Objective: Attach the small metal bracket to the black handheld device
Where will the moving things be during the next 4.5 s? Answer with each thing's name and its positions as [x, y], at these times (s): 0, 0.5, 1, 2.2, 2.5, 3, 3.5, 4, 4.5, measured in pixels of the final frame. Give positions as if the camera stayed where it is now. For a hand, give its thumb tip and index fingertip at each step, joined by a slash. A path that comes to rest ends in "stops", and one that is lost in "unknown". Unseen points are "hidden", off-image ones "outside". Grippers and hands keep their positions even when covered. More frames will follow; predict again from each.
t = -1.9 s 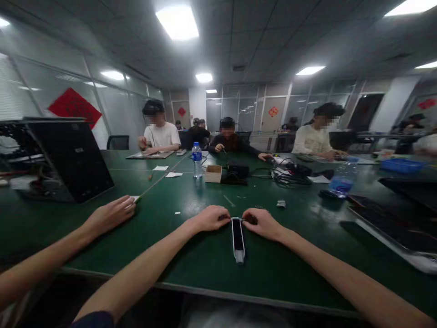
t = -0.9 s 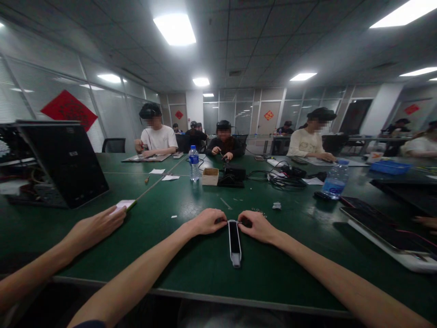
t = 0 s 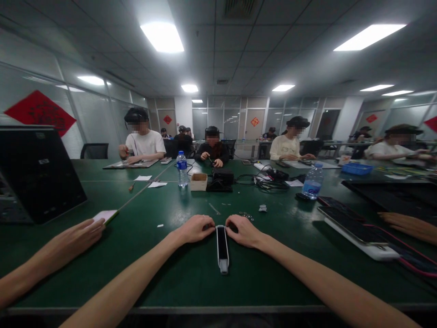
left hand: [215, 230]/[215, 231] [214, 228]/[215, 230] [214, 230]/[214, 231] [212, 226]/[212, 227] [210, 225]/[211, 226] [213, 228]/[213, 228] [214, 230]/[214, 229] [215, 231]/[215, 229] [224, 230]/[226, 226]
right hand: [226, 230]/[227, 228] [227, 230]/[227, 228] [255, 209]/[251, 208] [254, 216]/[253, 217] [253, 217]/[254, 218] [254, 219]/[254, 220] [254, 220]/[252, 216] [252, 217]/[251, 216] [227, 231]/[228, 229]

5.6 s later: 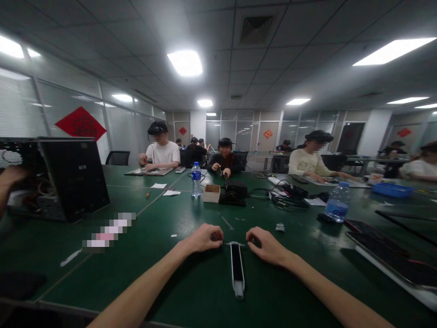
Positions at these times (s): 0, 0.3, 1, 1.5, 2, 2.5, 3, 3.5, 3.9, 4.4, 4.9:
left hand: [221, 244]/[222, 241] [225, 247]/[226, 244] [229, 247]/[229, 244] [229, 246]/[230, 245] [229, 247]/[230, 243] [227, 245]/[228, 240] [229, 247]/[228, 240] [228, 242]/[228, 236] [237, 245]/[238, 241] [237, 244]/[238, 239] [224, 240]/[225, 237]
right hand: [250, 244]/[248, 242] [248, 247]/[247, 247] [245, 247]/[244, 246] [243, 248]/[238, 248] [266, 226]/[261, 223] [266, 234]/[262, 235] [265, 233]/[263, 236] [259, 229]/[259, 231] [237, 240]/[236, 245] [237, 238]/[237, 245] [246, 233]/[243, 234]

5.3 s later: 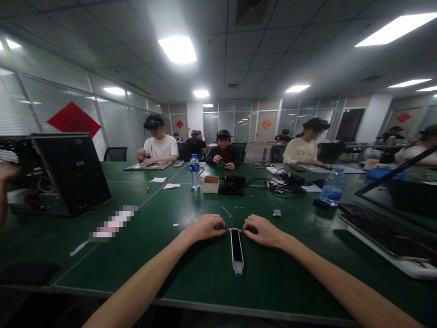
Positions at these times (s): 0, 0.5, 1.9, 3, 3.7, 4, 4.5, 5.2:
left hand: [224, 233]/[224, 230] [228, 234]/[229, 231] [227, 234]/[227, 231] [236, 231]/[236, 227] [223, 226]/[223, 226] [224, 228]/[225, 227] [225, 234]/[226, 231] [229, 232]/[228, 232]
right hand: [245, 232]/[244, 233] [245, 231]/[244, 233] [269, 218]/[270, 222] [238, 226]/[237, 230] [249, 224]/[247, 225] [247, 231]/[246, 232] [244, 232]/[244, 234] [244, 233]/[244, 235]

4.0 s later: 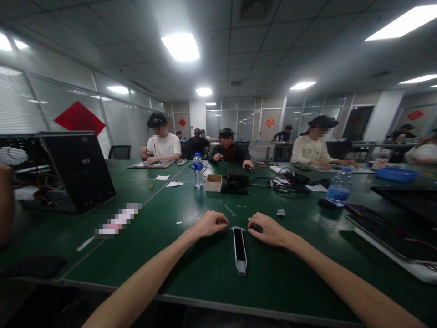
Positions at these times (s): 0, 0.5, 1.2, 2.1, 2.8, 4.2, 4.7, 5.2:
left hand: [227, 226]/[228, 225] [228, 232]/[229, 229] [231, 230]/[231, 230] stops
right hand: [250, 230]/[249, 231] [247, 231]/[247, 233] [247, 232]/[247, 234] [250, 229]/[250, 232] [278, 214]/[273, 213] [253, 224]/[250, 224] [251, 229]/[248, 228] [252, 229]/[248, 230]

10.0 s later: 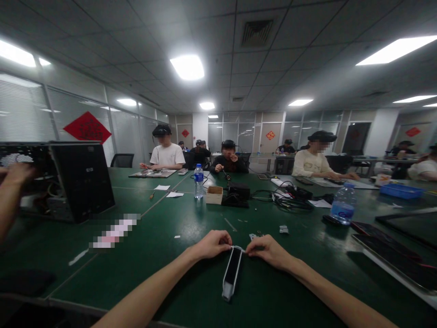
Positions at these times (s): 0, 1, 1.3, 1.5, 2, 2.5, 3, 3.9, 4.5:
right hand: [248, 253]/[245, 255] [248, 255]/[246, 256] [247, 253]/[247, 254] [251, 241]/[250, 242] [262, 234]/[258, 232] [261, 237]/[258, 237] [263, 237]/[259, 237] [261, 237]/[258, 237] [267, 231]/[263, 233]

